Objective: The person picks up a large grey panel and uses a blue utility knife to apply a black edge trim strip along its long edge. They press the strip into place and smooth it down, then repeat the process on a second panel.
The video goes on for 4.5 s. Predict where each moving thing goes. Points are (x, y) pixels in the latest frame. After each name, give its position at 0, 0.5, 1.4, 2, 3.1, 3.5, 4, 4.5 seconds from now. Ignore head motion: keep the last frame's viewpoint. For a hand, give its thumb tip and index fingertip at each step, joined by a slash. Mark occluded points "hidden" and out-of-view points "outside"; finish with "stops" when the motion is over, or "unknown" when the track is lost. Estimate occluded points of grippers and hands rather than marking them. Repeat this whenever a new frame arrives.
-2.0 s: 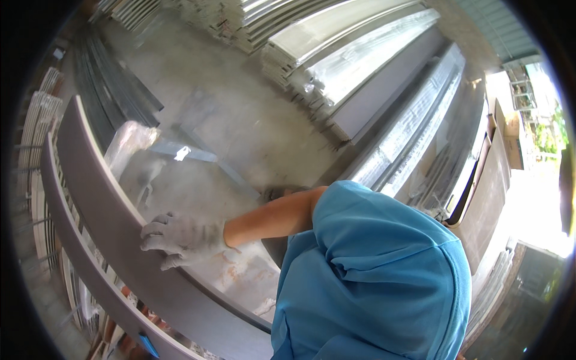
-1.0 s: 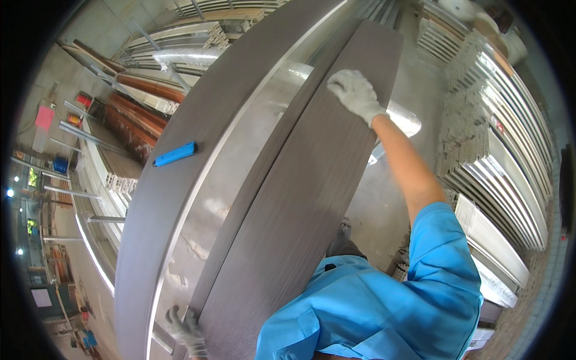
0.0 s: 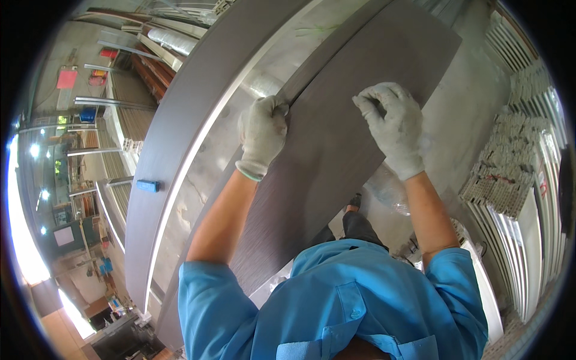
long grey panel: (301, 157) (301, 157) (301, 157) (301, 157) (200, 214) (219, 220) (201, 282) (188, 310)
left hand: (282, 107)/(282, 107) (299, 82)/(304, 75) outside (352, 33)/(348, 22) (201, 310)/(208, 305) (206, 305)/(207, 303) (192, 325)/(188, 331) (176, 308)/(173, 306)
right hand: (356, 98)/(366, 98) (357, 99)/(367, 100) (318, 85)/(328, 83) (340, 101)/(346, 98) (171, 214)/(171, 202) (180, 220)/(180, 211) (202, 221)/(192, 211) (305, 282)/(308, 278)

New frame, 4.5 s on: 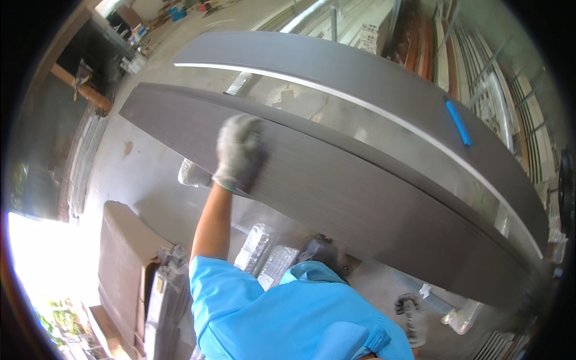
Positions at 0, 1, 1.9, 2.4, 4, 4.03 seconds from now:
long grey panel: (337, 184) (337, 184) (337, 184) (337, 184) (363, 243) (360, 237)
left hand: (259, 130)/(257, 122) (261, 105)/(262, 110) (266, 107)/(265, 112) (266, 106)/(264, 111) (339, 170)/(323, 171) (341, 177)/(322, 175)
right hand: (405, 302)/(401, 301) (307, 136)/(308, 133) (294, 128)/(290, 124) (285, 123)/(288, 125) (428, 300)/(423, 288) (432, 302)/(427, 290)

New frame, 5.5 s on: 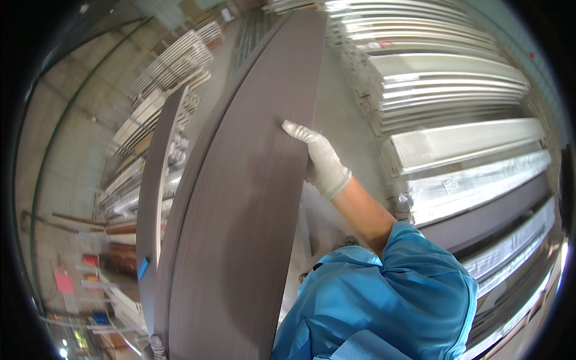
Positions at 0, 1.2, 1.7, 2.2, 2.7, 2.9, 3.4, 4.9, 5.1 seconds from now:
long grey panel: (232, 234) (414, 202) (463, 218) (451, 216) (459, 217) (470, 220) (480, 224) (443, 240) (439, 244)
left hand: (155, 339)/(161, 332) (200, 198)/(206, 180) (234, 183)/(249, 162) (250, 133)/(258, 123) (297, 134)/(293, 132) (342, 153)/(319, 156) (416, 208)/(394, 209) (420, 227)/(410, 231) (419, 230)/(410, 235)
right hand: (288, 125)/(277, 127) (467, 186)/(455, 178) (500, 215)/(485, 209) (485, 228)/(474, 222) (485, 230)/(475, 226) (487, 231)/(479, 226) (492, 232)/(486, 233) (467, 243)/(461, 248) (465, 246)/(460, 252)

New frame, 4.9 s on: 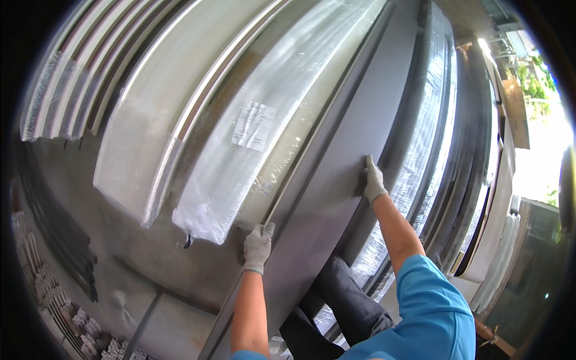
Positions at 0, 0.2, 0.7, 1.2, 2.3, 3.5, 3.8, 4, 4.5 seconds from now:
long grey panel: (326, 193) (318, 195) (296, 218) (284, 221) (308, 206) (334, 146) (332, 152) (332, 156) (335, 144)
left hand: (272, 222)/(266, 231) (275, 219)/(271, 227) (253, 252)/(246, 252) (247, 289)/(240, 291) (250, 296)/(251, 295) (269, 253)/(285, 249) (270, 247)/(288, 234) (273, 247)/(291, 234) (273, 243)/(289, 235)
right hand: (369, 152)/(363, 160) (368, 154)/(364, 162) (369, 172)/(370, 178) (338, 221)/(336, 232) (370, 163)/(373, 169) (369, 177)/(372, 180) (364, 195)/(364, 196) (362, 195)/(365, 195) (367, 200)/(372, 196)

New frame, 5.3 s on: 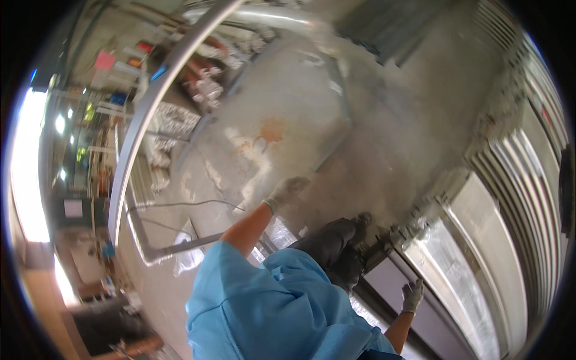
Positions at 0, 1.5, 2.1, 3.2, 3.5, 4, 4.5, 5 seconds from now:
long grey panel: (148, 99) (148, 99) (166, 102) (183, 132) (192, 143) (189, 145) (180, 143) (205, 149)
blue utility knife: (158, 74) (169, 62) (164, 72) (185, 59) (183, 60) (181, 60) (179, 61) (184, 68)
black trim strip: (184, 203) (184, 203) (184, 203) (184, 203) (184, 203) (151, 211) (143, 201) (149, 211)
left hand: (301, 184)/(304, 179) (158, 100)/(158, 98) (141, 157)/(148, 153) (145, 162)/(149, 160) (145, 206)/(153, 196) (136, 239)/(141, 233) (144, 159)/(155, 154) (149, 179)/(163, 173)
right hand: (421, 280)/(417, 279) (184, 67)/(186, 62) (173, 71)/(179, 61) (194, 58)/(196, 55) (192, 60)/(194, 58) (190, 58)/(193, 57) (190, 60)/(194, 57) (194, 67)/(205, 59)

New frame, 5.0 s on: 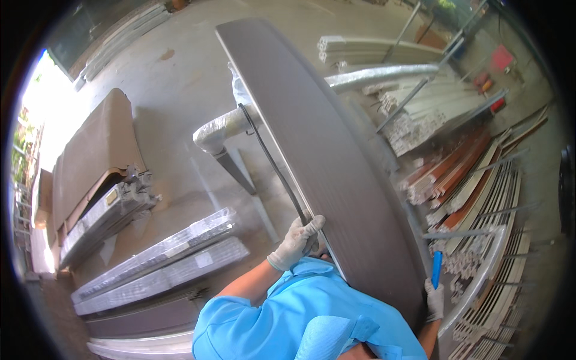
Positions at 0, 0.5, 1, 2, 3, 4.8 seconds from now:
long grey panel: (351, 198) (401, 264) stops
blue utility knife: (436, 269) (434, 241) (425, 329) outside outside outside
black trim strip: (277, 171) (334, 212) (423, 311) outside outside outside
left hand: (320, 213)/(326, 215) (267, 125)/(303, 161) (435, 103)/(445, 121) outside outside outside
right hand: (428, 278)/(428, 286) (406, 251)/(403, 249) (398, 352)/(403, 329) outside outside outside

